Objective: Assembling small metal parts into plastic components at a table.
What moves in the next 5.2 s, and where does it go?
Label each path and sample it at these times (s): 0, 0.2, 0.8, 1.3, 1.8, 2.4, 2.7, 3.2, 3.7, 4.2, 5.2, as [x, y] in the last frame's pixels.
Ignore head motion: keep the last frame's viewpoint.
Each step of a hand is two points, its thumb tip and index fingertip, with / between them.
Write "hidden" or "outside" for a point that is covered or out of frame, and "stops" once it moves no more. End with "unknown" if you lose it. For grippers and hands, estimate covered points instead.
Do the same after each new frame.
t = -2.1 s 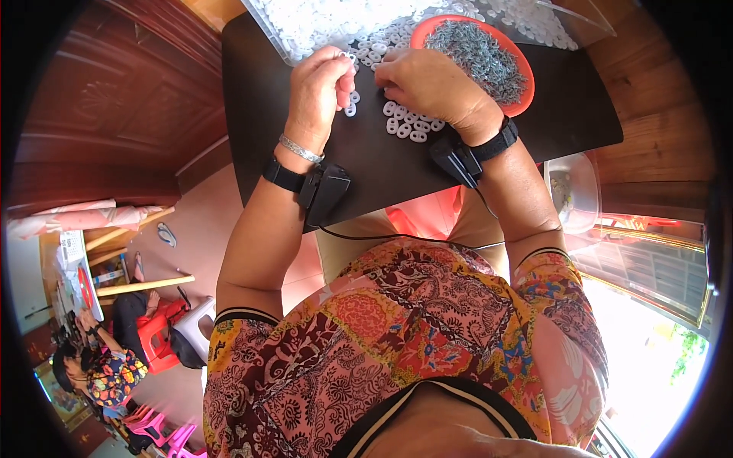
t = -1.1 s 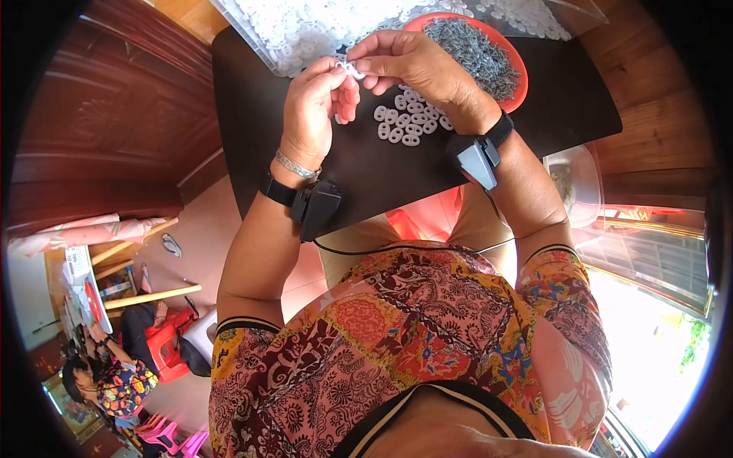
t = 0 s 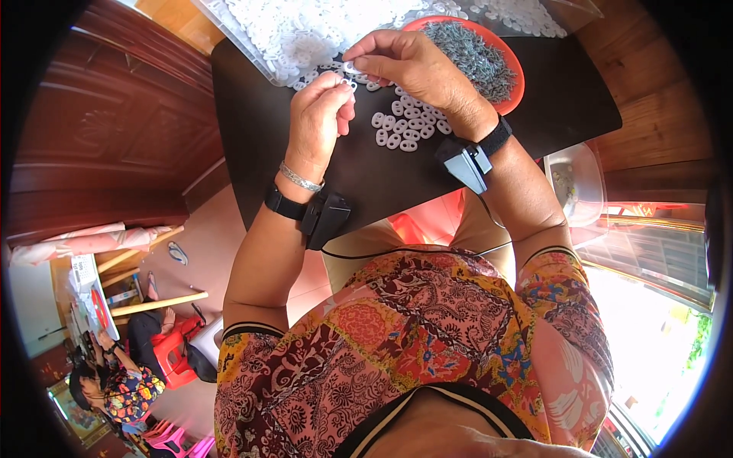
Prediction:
white oval plastic base piece: [350, 85] [348, 84] [340, 82] [341, 77] [342, 76] [332, 86] [329, 93] [329, 96] [336, 92] [333, 92] [333, 105]
white oval two-hole plastic cover: [350, 68] [348, 72] [341, 72] [342, 69] [343, 67] [332, 79] [329, 87] [329, 90] [335, 85] [333, 81] [333, 99]
left hand: [347, 85]/[351, 101] [344, 85]/[349, 101] [338, 81]/[349, 92] [338, 78]/[349, 88] [342, 80]/[329, 68] [329, 87]/[322, 76] [328, 97]/[318, 83] [322, 100]/[321, 92] [317, 81]/[332, 102] [336, 96]/[336, 86] [333, 114]/[329, 92]
right hand: [357, 63]/[347, 61] [356, 70]/[348, 65] [350, 94]/[337, 69] [349, 86]/[335, 64] [354, 83]/[334, 63] [344, 96]/[322, 74] [341, 107]/[314, 79] [344, 107]/[317, 82] [343, 110]/[322, 79] [347, 103]/[321, 70] [344, 115]/[320, 91]

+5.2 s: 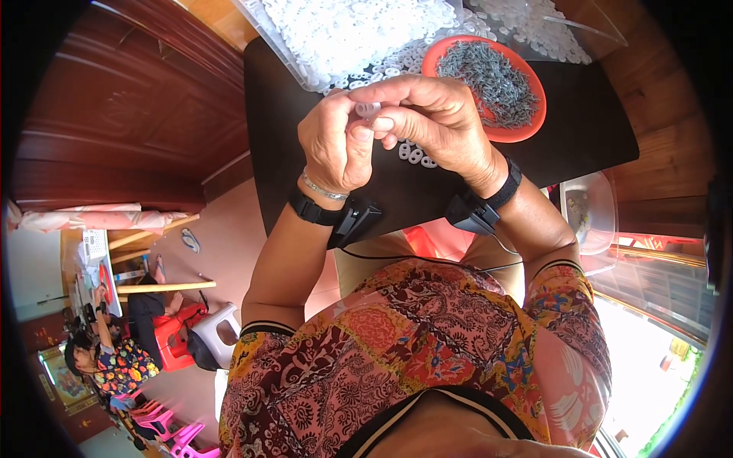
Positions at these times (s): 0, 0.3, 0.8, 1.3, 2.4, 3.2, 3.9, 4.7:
white oval plastic base piece: [368, 114] [370, 121] [374, 110] [370, 109] [359, 143] [356, 173] [357, 143] [362, 136]
white oval two-hole plastic cover: [368, 109] [369, 107] [374, 99] [368, 98] [359, 138] [356, 161] [357, 138] [362, 132]
left hand: [367, 122]/[363, 100] [378, 127]/[361, 104] [381, 118]/[364, 94] [372, 112]/[360, 92] [363, 151]/[353, 121] [355, 183]/[344, 145] [349, 145]/[353, 141] [356, 132]/[359, 147]
right hand: [378, 125]/[356, 99] [382, 119]/[362, 99] [389, 113]/[365, 87] [385, 117]/[358, 84] [372, 155]/[351, 125] [370, 182]/[358, 152] [369, 156]/[355, 136] [370, 150]/[356, 130]

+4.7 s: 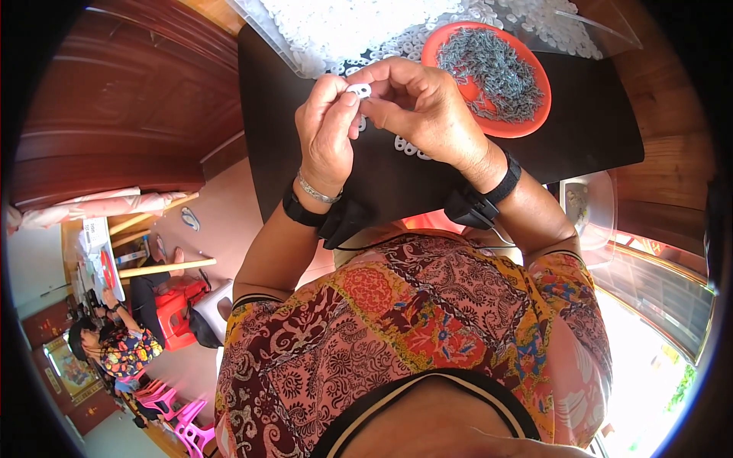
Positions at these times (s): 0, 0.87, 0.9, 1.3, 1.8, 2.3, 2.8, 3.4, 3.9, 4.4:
left hand: [352, 90]/[356, 105] [350, 95]/[355, 107] [351, 95]/[356, 108] [353, 93]/[357, 108] [354, 90]/[362, 107] [355, 92]/[363, 115] [356, 90]/[365, 109] [375, 60]/[383, 76] [364, 52]/[370, 66] [334, 45]/[343, 55]
right hand: [367, 109]/[353, 88] [367, 111]/[353, 88] [367, 111]/[353, 89] [368, 110]/[352, 87] [368, 110]/[359, 82] [367, 116]/[364, 90] [369, 103]/[370, 94] outside [429, 62]/[419, 52] [394, 53]/[392, 48]

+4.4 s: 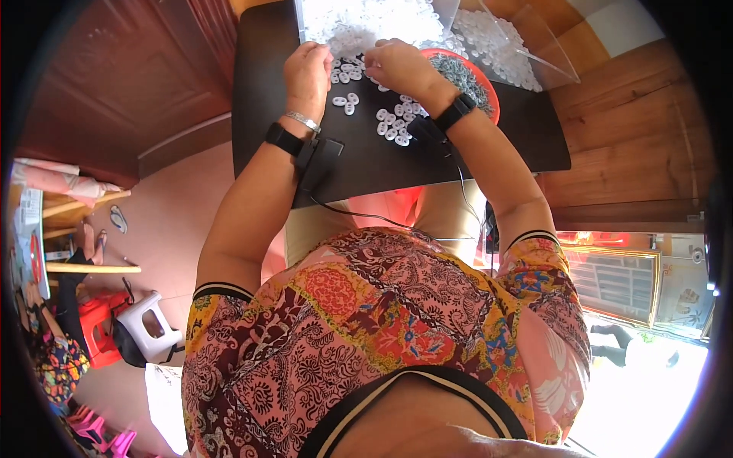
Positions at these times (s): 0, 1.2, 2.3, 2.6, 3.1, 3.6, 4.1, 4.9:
white oval plastic base piece: hidden [358, 59] [375, 77] [379, 84] [365, 75] stops
left hand: [326, 45]/[331, 57] [348, 58]/[352, 67] [368, 72]/[374, 83] [374, 78]/[381, 88] [361, 71]/[361, 81] stops
right hand: [372, 68]/[369, 64] [374, 65]/[375, 64] [382, 83]/[376, 74] [384, 87]/[378, 72] [457, 73]/[455, 67] [453, 93]/[450, 90] [443, 84]/[439, 82] [441, 90]/[437, 89]

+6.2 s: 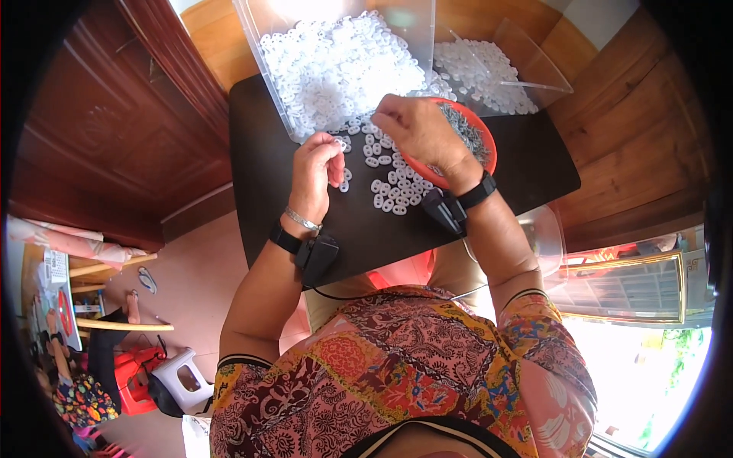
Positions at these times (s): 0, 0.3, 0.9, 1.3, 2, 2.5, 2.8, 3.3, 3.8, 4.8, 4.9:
white oval plastic base piece: [342, 144] [342, 148] [326, 138] [342, 143] [344, 147] [347, 153] [348, 155] [348, 150] [339, 143] [331, 141] [331, 140]
small metal spring clip: hidden [356, 126] [355, 125] [347, 139] [347, 139] [348, 146] [347, 148] [347, 144] [338, 141] [330, 137] [331, 135]
left hand: [335, 143]/[338, 150] [337, 148]/[339, 153] [322, 136]/[325, 143] [335, 143]/[341, 149] [341, 146]/[344, 154] [344, 151]/[346, 160] [346, 151]/[348, 160] [347, 150]/[350, 161] [337, 143]/[341, 155] [328, 141]/[335, 150] [326, 141]/[333, 150]
right hand: [380, 119]/[385, 117] [362, 134]/[374, 137] [366, 129]/[364, 127] [356, 139]/[354, 141] [356, 139]/[354, 143] [353, 144]/[355, 146] [354, 149]/[356, 143] [355, 141]/[357, 140] [367, 137]/[363, 132] [359, 158]/[359, 149] [356, 159]/[354, 151]

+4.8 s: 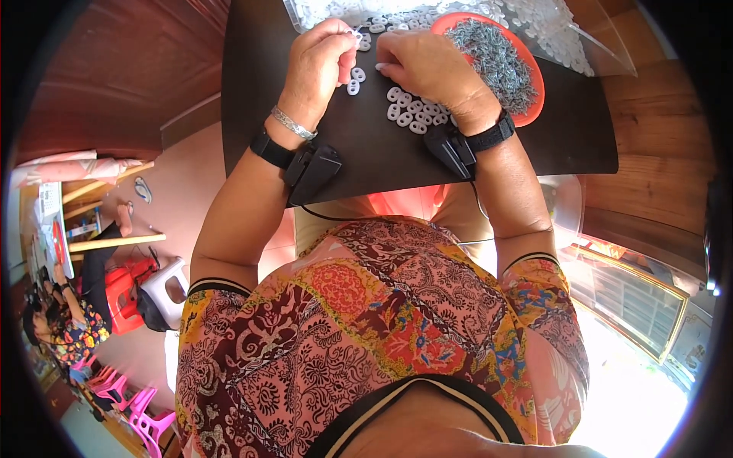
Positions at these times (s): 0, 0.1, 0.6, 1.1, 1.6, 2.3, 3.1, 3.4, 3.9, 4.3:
white oval plastic base piece: hidden hidden hidden hidden hidden hidden [364, 48] [379, 33] [409, 6] hidden
white oval plastic base piece: [354, 37] [354, 36] [360, 38] [365, 42] [364, 46] [361, 43] [364, 48] [379, 33] [409, 6] hidden
white oval two-hole plastic cover: [380, 66] [370, 61] [379, 32] [373, 29] [366, 37] [364, 36] [365, 46] [380, 31] [409, 5] hidden
left hand: [350, 36]/[357, 48] [347, 36]/[355, 48] [351, 35]/[361, 50] [360, 44]/[366, 56] [359, 45]/[365, 57] [349, 31]/[363, 46] [353, 39]/[366, 55] [348, 41]/[363, 56] [344, 32]/[355, 49] [340, 23]/[348, 39]
right hand: [385, 63]/[387, 53] [382, 64]/[381, 54] [391, 33]/[379, 28] [384, 33]/[376, 25] [379, 40]/[373, 27] [365, 58]/[366, 34] [365, 57]/[363, 40] [364, 56]/[364, 45] [413, 14]/outside outside

